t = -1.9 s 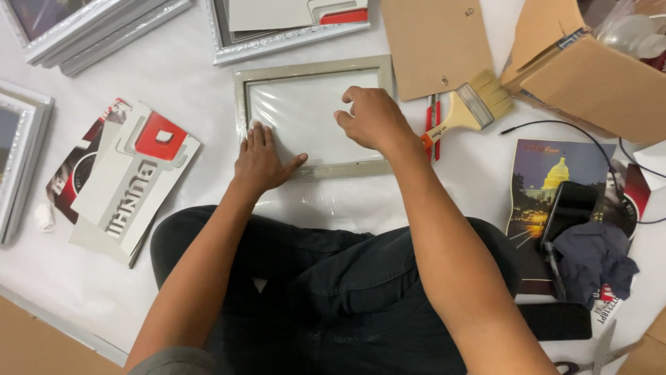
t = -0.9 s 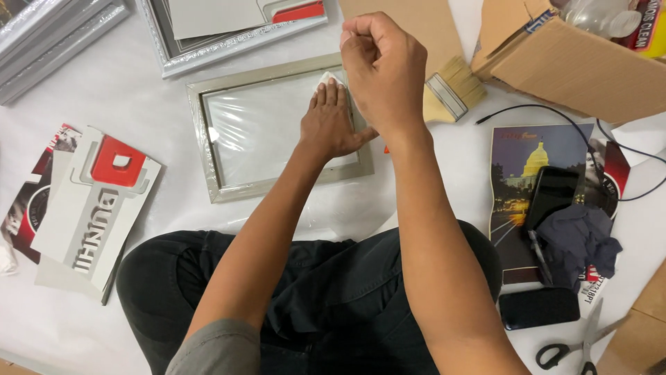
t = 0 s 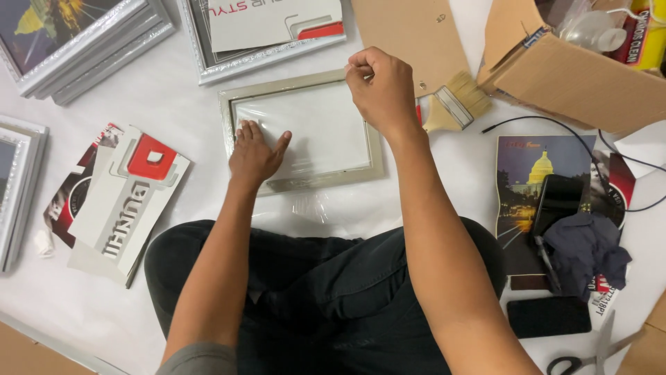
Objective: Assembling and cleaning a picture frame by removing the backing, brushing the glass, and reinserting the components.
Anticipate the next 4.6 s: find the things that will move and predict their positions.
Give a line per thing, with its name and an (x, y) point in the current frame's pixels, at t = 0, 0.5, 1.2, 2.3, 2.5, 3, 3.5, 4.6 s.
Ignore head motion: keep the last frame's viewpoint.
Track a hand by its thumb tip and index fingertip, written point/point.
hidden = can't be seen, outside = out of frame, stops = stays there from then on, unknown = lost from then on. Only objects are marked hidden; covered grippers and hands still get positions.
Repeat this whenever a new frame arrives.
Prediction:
small white wiping tissue: (246, 124) (309, 116) (304, 118) (335, 117) (355, 113) (334, 120) (314, 128) hidden
left hand: (288, 134)/(250, 123) (350, 144)/(315, 119) (298, 128)/(303, 116) (335, 126)/(336, 128) (358, 126)/(360, 129) (251, 138)/(254, 137) (311, 137)/(313, 140) (265, 157)/(272, 163)

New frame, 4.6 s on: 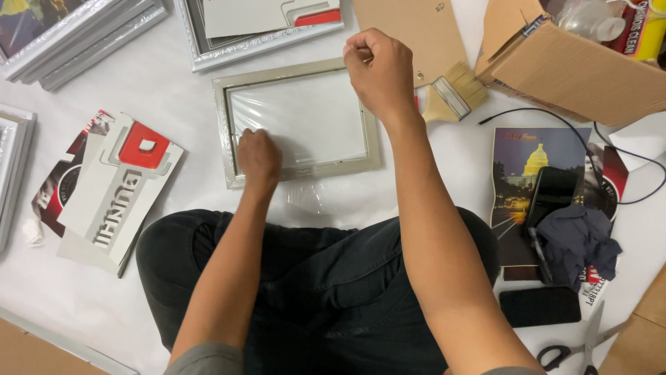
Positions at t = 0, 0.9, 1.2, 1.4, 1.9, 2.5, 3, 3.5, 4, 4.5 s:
small white wiping tissue: hidden hidden hidden hidden hidden (368, 143) (354, 73) (364, 119) hidden hidden
left hand: (260, 143)/(267, 150) (285, 153)/(289, 161) (246, 159)/(248, 160) (243, 166)/(247, 166) (293, 150)/(296, 155) (355, 137)/(355, 142) (339, 75)/(344, 78) (353, 127)/(358, 132) (349, 125)/(351, 125) (342, 104)/(355, 71)
right hand: (351, 51)/(348, 54) (355, 54)/(352, 57) (353, 56)/(350, 59) (352, 57)/(350, 59) (354, 57)/(352, 61) (360, 52)/(359, 54) (365, 23)/(363, 24) (372, 33)/(370, 33) (379, 41)/(378, 41) (375, 36)/(372, 35)

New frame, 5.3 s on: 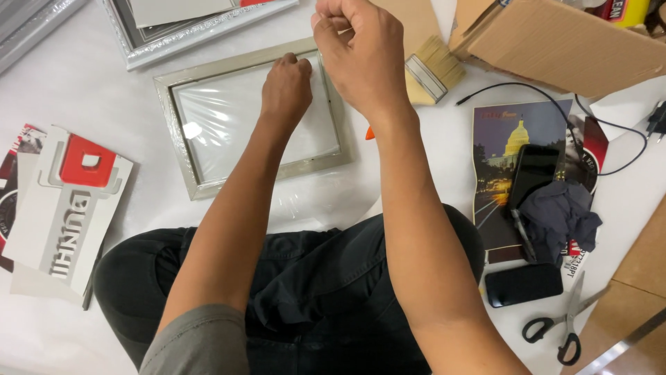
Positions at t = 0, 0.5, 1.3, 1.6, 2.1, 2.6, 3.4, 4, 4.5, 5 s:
small white wiping tissue: (312, 63) (316, 62) (330, 146) (310, 92) (296, 70) (292, 67) (286, 63) (297, 146) (281, 109) (272, 71)
left hand: (302, 74)/(303, 78) (302, 70)/(308, 70) (317, 147)/(321, 152) (300, 97)/(302, 105) (290, 86)/(294, 90) (302, 162)/(305, 164) (272, 71)/(276, 73) (285, 152)/(290, 148) (270, 115)/(276, 118) (259, 79)/(264, 82)
right hand: (318, 22)/(315, 19) (314, 20)/(312, 22) (320, 53)/(318, 55) (311, 47)/(311, 42) (301, 43)/(302, 38) (313, 70)/(313, 76) (297, 57)/(300, 50) (302, 70)/(307, 69) (302, 74)/(307, 66) (296, 70)/(301, 64)

